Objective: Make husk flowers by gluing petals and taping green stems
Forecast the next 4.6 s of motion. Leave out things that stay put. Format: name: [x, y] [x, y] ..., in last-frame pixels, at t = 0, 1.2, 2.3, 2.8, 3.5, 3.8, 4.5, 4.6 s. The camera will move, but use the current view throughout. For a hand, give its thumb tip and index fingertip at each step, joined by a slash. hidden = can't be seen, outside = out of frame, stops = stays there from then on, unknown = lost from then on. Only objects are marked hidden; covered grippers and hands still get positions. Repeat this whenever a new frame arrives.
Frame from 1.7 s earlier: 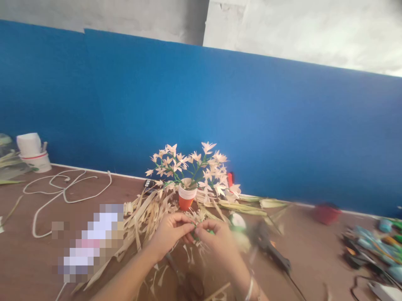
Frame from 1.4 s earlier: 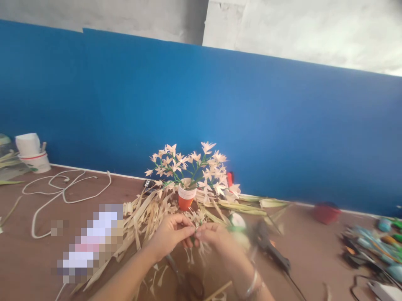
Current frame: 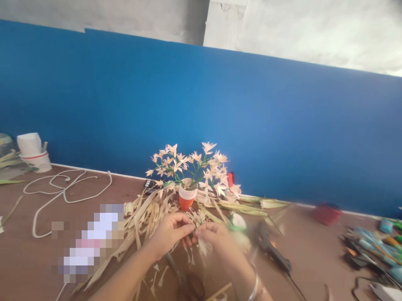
right hand: [195, 231]/[194, 241] [197, 231]/[196, 240] [203, 225]/[200, 231] [198, 234]/[199, 238] [202, 227]/[200, 232] stops

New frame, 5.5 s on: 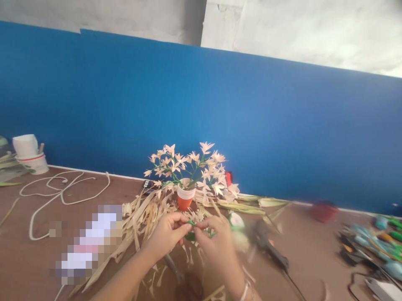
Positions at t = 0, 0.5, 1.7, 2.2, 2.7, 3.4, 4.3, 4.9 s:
right hand: [198, 227]/[197, 232] [195, 235]/[195, 239] [193, 234]/[194, 240] [192, 228]/[194, 237] [197, 226]/[195, 231] [193, 227]/[194, 240] [199, 225]/[195, 229] [195, 231]/[196, 239]

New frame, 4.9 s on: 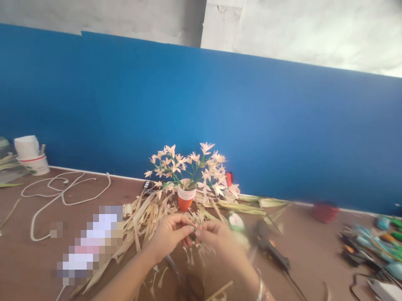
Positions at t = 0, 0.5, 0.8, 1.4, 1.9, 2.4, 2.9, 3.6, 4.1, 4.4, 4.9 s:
husk flower sprig with green stem: [193, 228] [193, 224] [193, 223] [192, 223] [194, 230] [192, 229] [192, 227] [192, 221] [194, 226] [196, 240] [197, 246]
green floral tape strip: [193, 237] [194, 233] [197, 235] [199, 235] [193, 238] [191, 234] [228, 226] [232, 227] [214, 227] [231, 226] [202, 237]
left hand: [197, 227]/[194, 229] [195, 224]/[191, 228] [194, 224]/[193, 227] [196, 225]/[193, 228] [197, 231]/[195, 229] [196, 228]/[192, 229] [194, 226]/[187, 221] [194, 223]/[196, 226] [199, 227]/[197, 232] [200, 240]/[198, 246] [202, 242]/[198, 243]
right hand: [196, 232]/[197, 239] [200, 229]/[195, 231] [199, 227]/[195, 230] [198, 225]/[194, 229] [197, 236]/[196, 238] [195, 235]/[193, 234] [194, 231]/[192, 234] [198, 228]/[191, 231] [204, 226]/[196, 214] [201, 234]/[190, 225] [197, 227]/[200, 233]

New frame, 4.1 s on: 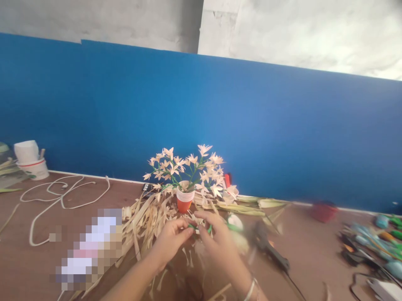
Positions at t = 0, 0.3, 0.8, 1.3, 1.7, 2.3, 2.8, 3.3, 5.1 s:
husk flower sprig with green stem: [193, 227] [195, 241] [195, 247] [194, 246] [194, 245] [192, 243] [193, 244] [192, 242] [196, 242]
green floral tape strip: [212, 228] [229, 227] [200, 238] [200, 235] [199, 237] [196, 235] [198, 237] [197, 236] [204, 236]
left hand: [197, 228]/[196, 233] [199, 242]/[197, 247] [201, 243]/[197, 244] [198, 238]/[195, 238] [198, 237]/[194, 240] [197, 236]/[191, 237] [197, 236]/[197, 241] stops
right hand: [203, 227]/[194, 216] [199, 236]/[189, 226] [196, 228]/[198, 234] [196, 223]/[195, 230] [196, 229]/[198, 236] stops

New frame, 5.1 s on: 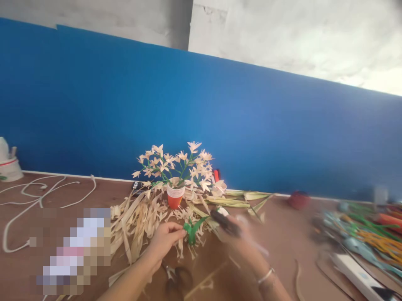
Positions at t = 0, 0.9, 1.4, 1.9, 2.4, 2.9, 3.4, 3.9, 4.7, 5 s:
husk flower sprig with green stem: [187, 235] [184, 235] [185, 236] [185, 236] [185, 236] [185, 236] [190, 248] [196, 269] [185, 238] [185, 236]
green floral tape strip: [194, 228] [203, 220] [202, 220] [202, 220] [201, 221] [201, 221] [196, 230] [201, 256] [200, 234] [205, 226]
black hot glue gun: hidden [204, 238] [204, 239] [204, 239] [205, 238] [204, 241] [207, 228] [202, 228] [213, 227] [207, 238]
left hand: [187, 231]/[185, 234] [186, 234]/[187, 236] [187, 233]/[187, 236] [186, 233]/[187, 236] [187, 234]/[187, 236] [187, 234]/[187, 236] [192, 251]/[191, 249] [200, 268]/[197, 262] [189, 234]/[185, 236] [189, 233]/[186, 237]

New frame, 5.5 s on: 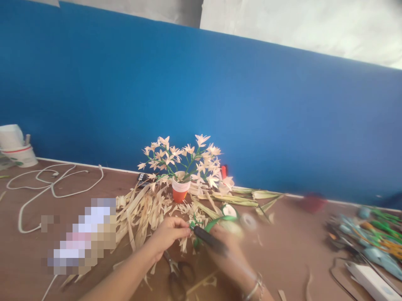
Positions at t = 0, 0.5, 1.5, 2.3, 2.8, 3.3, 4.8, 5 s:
husk flower sprig with green stem: [189, 232] [189, 233] [189, 233] [189, 233] [190, 233] [188, 230] [187, 221] [187, 221]
green floral tape strip: [210, 224] [211, 224] [211, 224] [211, 224] [211, 224] [209, 226] [189, 216] [189, 215]
black hot glue gun: [210, 241] [211, 240] [211, 240] [211, 240] [213, 237] hidden [257, 234] [257, 234]
left hand: [193, 231]/[190, 234] [193, 232]/[190, 234] [193, 231]/[190, 234] [194, 231]/[190, 234] [193, 231]/[190, 233] [190, 225]/[188, 228] [187, 219]/[188, 222] [187, 220]/[188, 222]
right hand: [209, 242]/[205, 246] [211, 243]/[209, 249] [211, 245]/[209, 250] [212, 246]/[211, 252] [211, 243]/[211, 247] unknown

